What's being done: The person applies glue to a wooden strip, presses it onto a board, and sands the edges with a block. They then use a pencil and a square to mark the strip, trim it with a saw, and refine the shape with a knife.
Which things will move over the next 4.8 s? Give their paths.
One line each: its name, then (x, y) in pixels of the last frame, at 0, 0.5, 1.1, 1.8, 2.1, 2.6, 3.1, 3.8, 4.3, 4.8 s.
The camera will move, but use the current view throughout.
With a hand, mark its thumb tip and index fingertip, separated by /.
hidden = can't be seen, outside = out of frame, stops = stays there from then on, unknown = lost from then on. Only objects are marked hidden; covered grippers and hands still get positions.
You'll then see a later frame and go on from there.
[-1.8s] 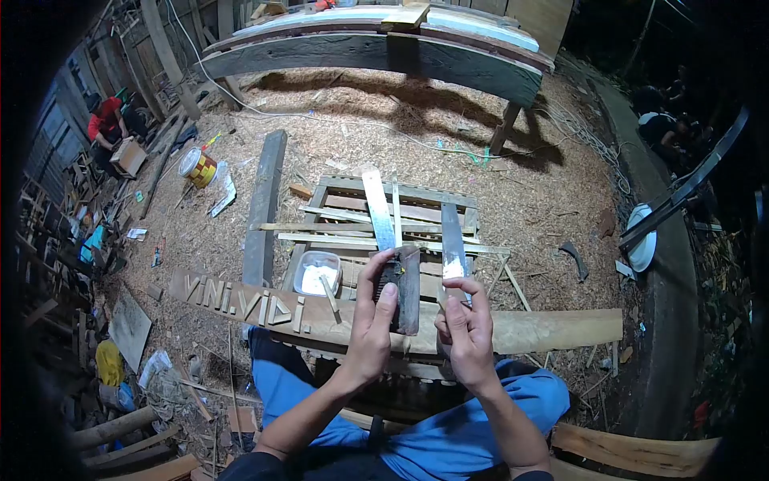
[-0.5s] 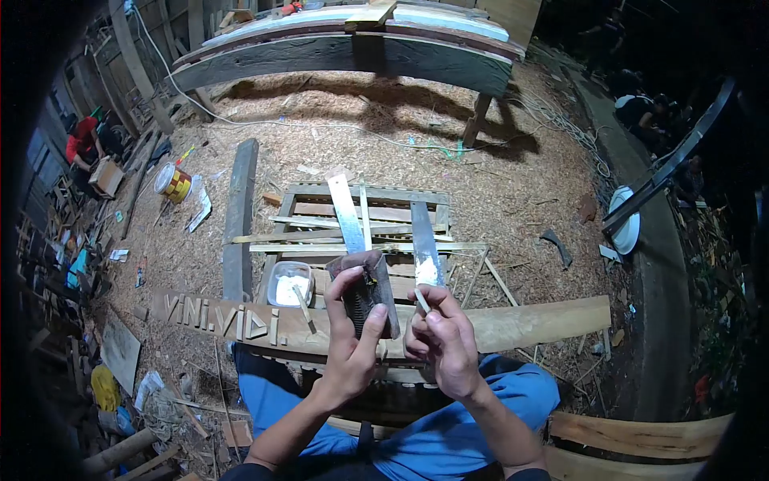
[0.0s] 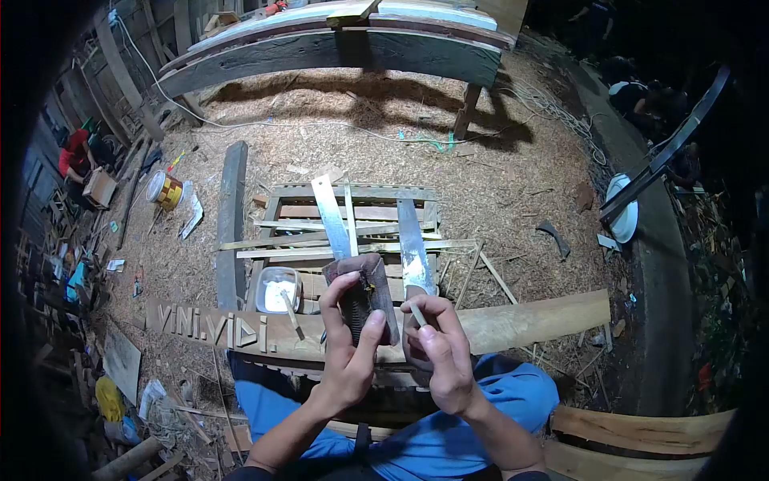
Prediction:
dark sanding block: (363, 299) (351, 304) (349, 314) (343, 321) (342, 319) (349, 318) (354, 324) (364, 321) stops
short wooden strip: (418, 316) (413, 309) (381, 311) (349, 334) (345, 341) (350, 341) (359, 337) (378, 310) (380, 303) (376, 328)
left hand: (377, 314)/(351, 269) (365, 318)/(339, 273) (343, 308)/(333, 267) (316, 298)/(337, 276) (314, 295)/(337, 275) (325, 294)/(347, 279) (332, 301)/(354, 288) (339, 300)/(360, 285) (340, 292)/(361, 277) (336, 294)/(357, 278)
right hand: (422, 326)/(404, 301) (389, 302)/(394, 302) (386, 316)/(384, 302) (356, 342)/(353, 331) (353, 349)/(351, 340) (357, 347)/(356, 338) (364, 344)/(365, 338) (383, 325)/(386, 320) (385, 314)/(386, 304) (376, 327)/(377, 319)

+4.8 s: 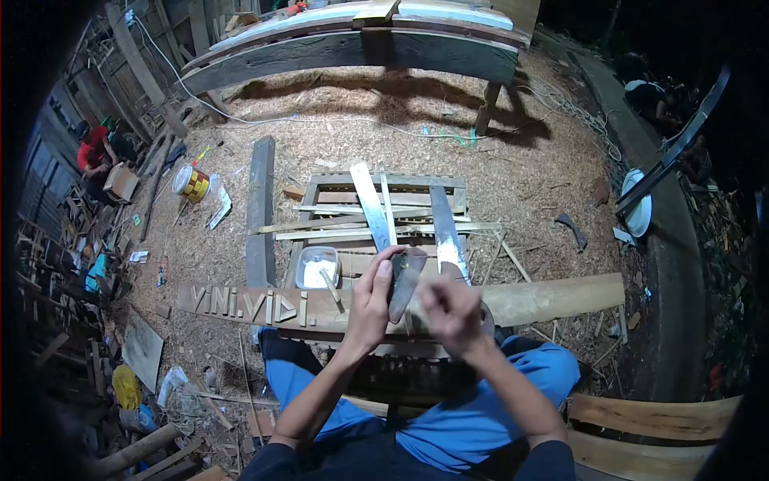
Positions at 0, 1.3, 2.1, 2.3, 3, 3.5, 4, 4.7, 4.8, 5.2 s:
dark sanding block: (405, 283) (402, 283) (407, 296) (403, 297) (410, 293) (407, 284) (389, 275) (398, 295) (399, 296) (396, 290)
short wooden strip: (419, 292) (409, 320) (416, 284) (403, 310) (451, 285) (444, 291) (420, 299) (416, 293) (415, 294) (393, 311)
left hand: (386, 258)/(402, 247) (382, 256)/(403, 246) (385, 269)/(404, 264) (384, 270)/(406, 262) (405, 282)/(407, 259) (427, 294)/(411, 260) (411, 279)/(394, 254) (373, 265)/(393, 262) stops
right hand: (419, 291)/(420, 283) (416, 302)/(416, 297) (422, 300)/(423, 294) (415, 317)/(414, 311) (460, 287)/(453, 284) (455, 276)/(442, 288) (432, 289)/(423, 303) (423, 295)/(423, 293) (423, 295)/(423, 291) (405, 313)/(402, 310)

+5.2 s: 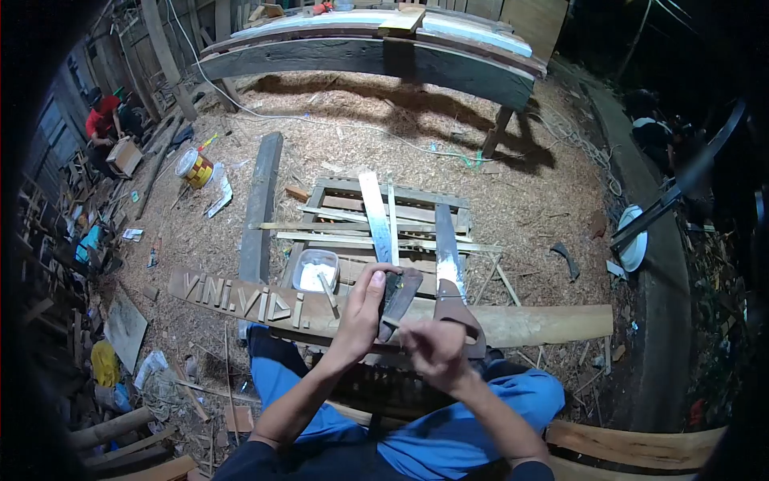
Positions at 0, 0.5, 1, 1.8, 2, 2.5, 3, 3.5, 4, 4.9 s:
dark sanding block: (398, 302) (401, 303) (403, 306) (408, 313) (403, 314) (403, 316) (397, 313) (392, 310) (385, 302) (418, 297)
short wooden strip: (393, 322) (397, 323) (404, 327) (415, 324) (417, 307) (419, 303) (415, 312) (406, 329) (383, 327) (450, 311)
left hand: (379, 270)/(399, 270) (384, 269)/(401, 271) (387, 271)/(403, 276) (391, 277)/(409, 281) (387, 280)/(403, 285) (382, 281)/(399, 286) (376, 280)/(393, 287) (372, 275)/(391, 282) (366, 268)/(383, 271) (445, 320)/(424, 275)
right hand: (404, 325)/(402, 322) (405, 330)/(405, 325) (410, 329)/(410, 324) (414, 328)/(416, 327) (423, 317)/(425, 315) (426, 309)/(426, 307) (415, 320)/(418, 318) (409, 317)/(411, 318) (391, 336)/(393, 335) (460, 305)/(446, 315)

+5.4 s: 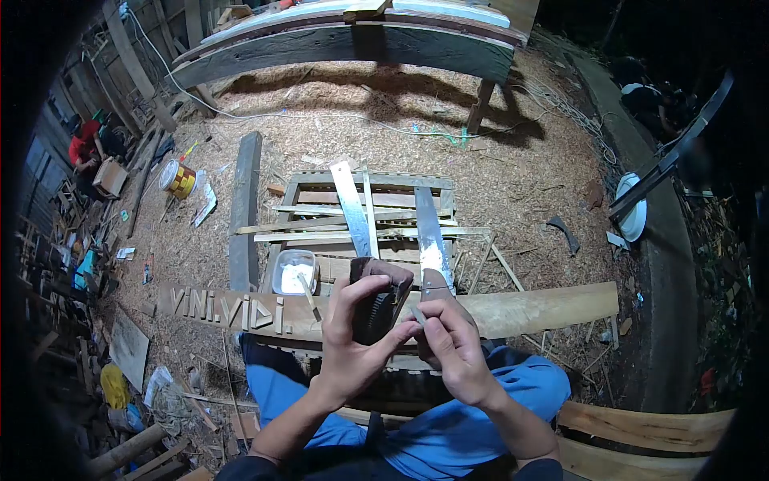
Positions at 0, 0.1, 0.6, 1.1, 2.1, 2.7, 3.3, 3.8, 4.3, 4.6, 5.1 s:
dark sanding block: (380, 299) (379, 300) (372, 302) (378, 303) (348, 297) (352, 301) (365, 295) (371, 293) (369, 301) (374, 306) (360, 313)
short wooden strip: (418, 315) (417, 316) (409, 305) (404, 315) (383, 308) (389, 309) (389, 294) (387, 277) (387, 278) (387, 280) (370, 312)
left hand: (416, 324)/(384, 277) (414, 324)/(383, 278) (394, 314)/(384, 283) (395, 321)/(392, 299) (367, 315)/(359, 301) (360, 301)/(361, 278) (362, 285)/(366, 261) (370, 283)/(371, 261) (363, 293)/(367, 270) (365, 293)/(373, 275) (343, 293)/(358, 278)
right hand: (427, 320)/(409, 312) (423, 321)/(404, 312) (424, 302)/(395, 304) (419, 311)/(412, 310) (416, 312)/(424, 306) (395, 315)/(393, 309) (385, 299)/(392, 300) (392, 287)/(391, 291) (388, 284)/(391, 285) (388, 283)/(391, 285) (370, 312)/(376, 306)

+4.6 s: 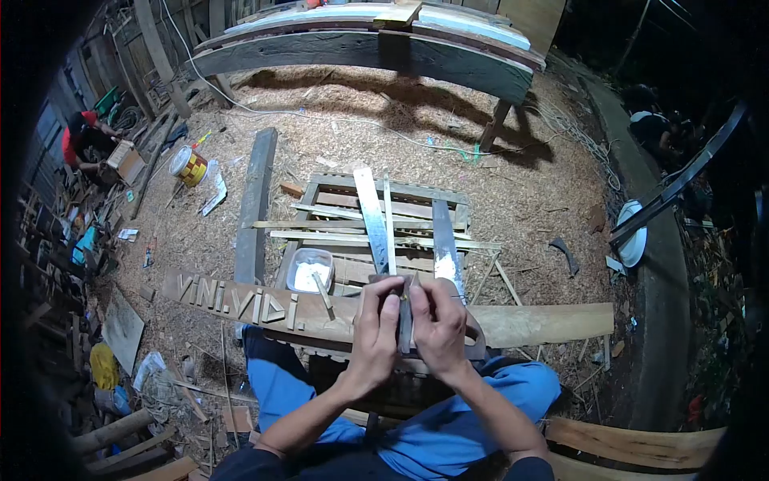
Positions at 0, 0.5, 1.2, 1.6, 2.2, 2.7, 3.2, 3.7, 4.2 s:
dark sanding block: (398, 308) (385, 312) (386, 312) (389, 317) (379, 307) (399, 292) (382, 290) (382, 294) (386, 309)
short wooden strip: (412, 284) (394, 313) (385, 323) (408, 287) (443, 279) (435, 290) (410, 293) (406, 297) (414, 297)
left hand: (391, 294)/(397, 279) (372, 293)/(385, 280) (377, 287)/(392, 279) (381, 293)/(395, 284) (378, 299)/(389, 277) (420, 310)/(424, 296) (406, 310)/(407, 299) (403, 312)/(405, 302) (377, 289)/(387, 271)
right hand: (413, 287)/(415, 289) (393, 313)/(400, 308) (390, 323)/(389, 320) (403, 296)/(409, 286) (443, 281)/(441, 269) (440, 292)/(432, 273) (412, 311)/(409, 292) (410, 313)/(400, 292) (410, 304)/(417, 294)

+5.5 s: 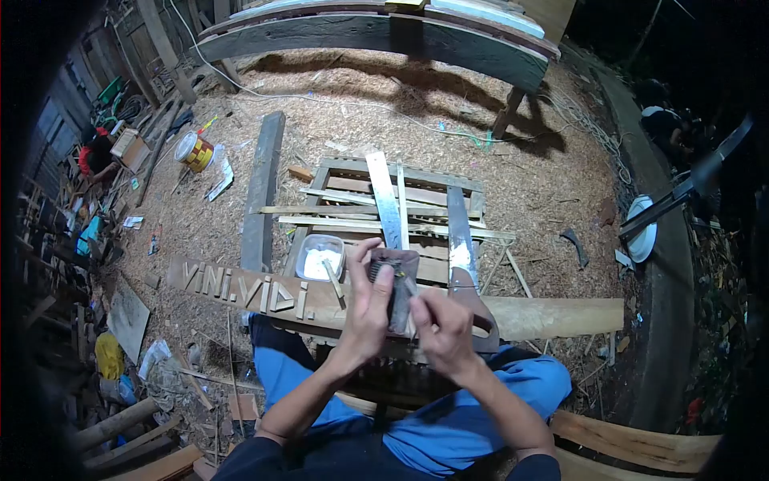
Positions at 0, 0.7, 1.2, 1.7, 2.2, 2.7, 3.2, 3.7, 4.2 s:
dark sanding block: (395, 289) (430, 262) (424, 263) stops
short wooden strip: (411, 286) (450, 282) (399, 303) (347, 314) (347, 313) (343, 311) (340, 309) (339, 307) (346, 320)
left hand: (384, 265)/(377, 236) (439, 266)/(426, 234) (390, 313)/(389, 297) (348, 327)/(345, 323) (349, 328)/(343, 327) (346, 331)/(342, 319) (343, 329)/(340, 314) (348, 331)/(342, 314) (356, 336)/(347, 320)
right hand: (411, 297)/(418, 302) (449, 292)/(460, 292) (413, 308)/(412, 297) (371, 310)/(352, 296) (367, 313)/(357, 292) (360, 322)/(351, 305) (356, 321)/(348, 304) (370, 314)/(365, 293) (381, 318)/(371, 305)

